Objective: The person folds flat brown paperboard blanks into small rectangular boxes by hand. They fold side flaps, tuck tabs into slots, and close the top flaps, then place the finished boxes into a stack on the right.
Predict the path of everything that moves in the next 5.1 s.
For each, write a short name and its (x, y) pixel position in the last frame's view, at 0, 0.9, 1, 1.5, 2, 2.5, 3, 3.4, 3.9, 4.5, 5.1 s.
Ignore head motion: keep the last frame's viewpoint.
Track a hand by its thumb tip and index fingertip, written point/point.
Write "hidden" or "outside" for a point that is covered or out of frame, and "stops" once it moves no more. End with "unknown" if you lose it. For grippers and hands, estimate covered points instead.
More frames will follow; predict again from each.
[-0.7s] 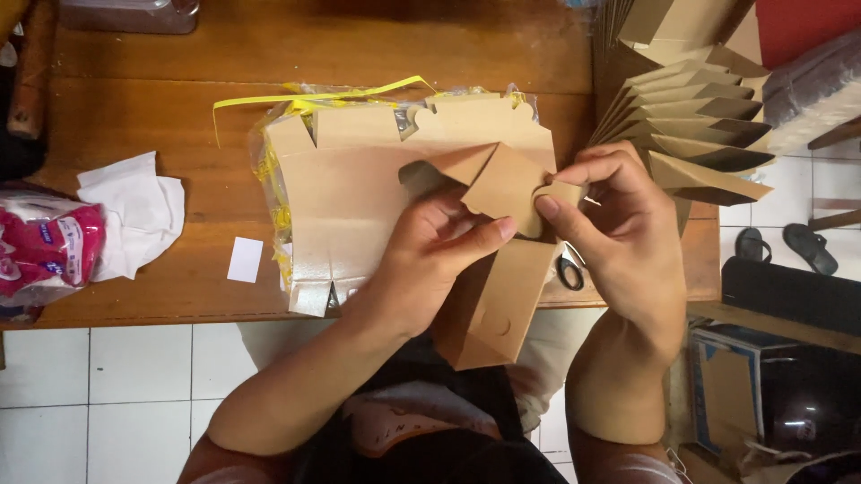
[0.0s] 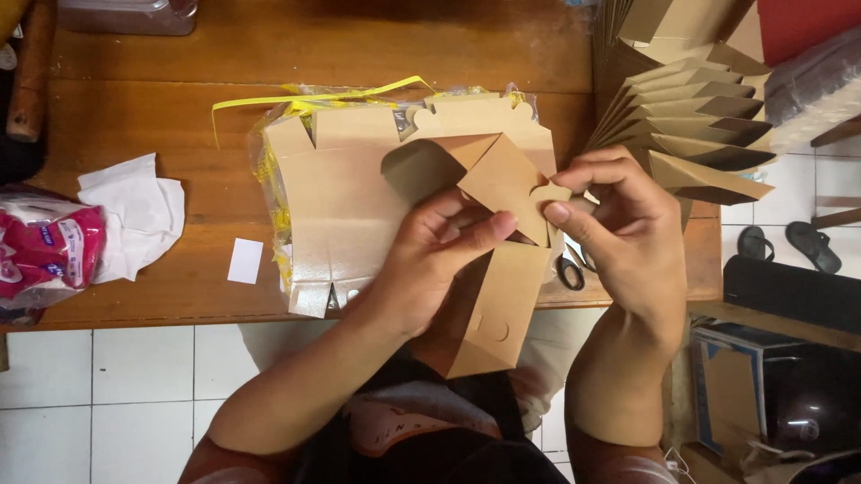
brown paperboard box being folded: (487, 242) (465, 249) (442, 182) (436, 194) (428, 192) (417, 188) (438, 182) (437, 181) (426, 176) (418, 176) (408, 175)
left hand: (508, 222)/(520, 196) (504, 239)/(496, 264) (488, 232)/(500, 238) (486, 235)/(495, 229) (484, 234)/(501, 219) (488, 224)/(481, 215) (501, 231)/(491, 219) (491, 230)/(482, 221) (480, 231)/(485, 223) (473, 222)/(487, 214) (469, 236)/(485, 227)
right hand: (550, 209)/(562, 182) (537, 230)/(534, 211) (543, 239)/(545, 201) (589, 177)/(575, 173) (526, 227)/(544, 181) (503, 226)/(533, 179) (527, 210)/(566, 183) (513, 218)/(547, 182) (510, 211)/(540, 181) (494, 225)/(521, 194) (480, 237)/(508, 233)

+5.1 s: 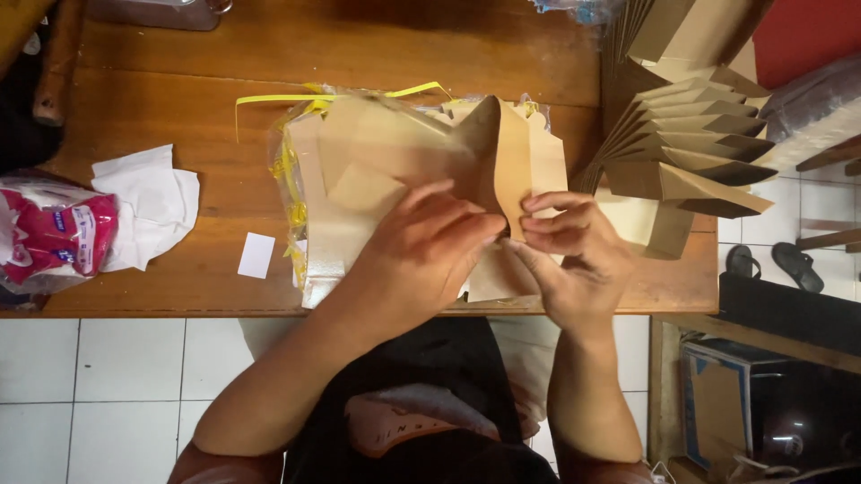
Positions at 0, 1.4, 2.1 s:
brown paperboard box being folded: (430, 175) (487, 252) (467, 208)
left hand: (488, 236)/(504, 228) (385, 237)/(358, 162) (429, 210)/(413, 189)
right hand: (497, 238)/(525, 235) (559, 245)/(548, 226) (510, 250)/(542, 249)

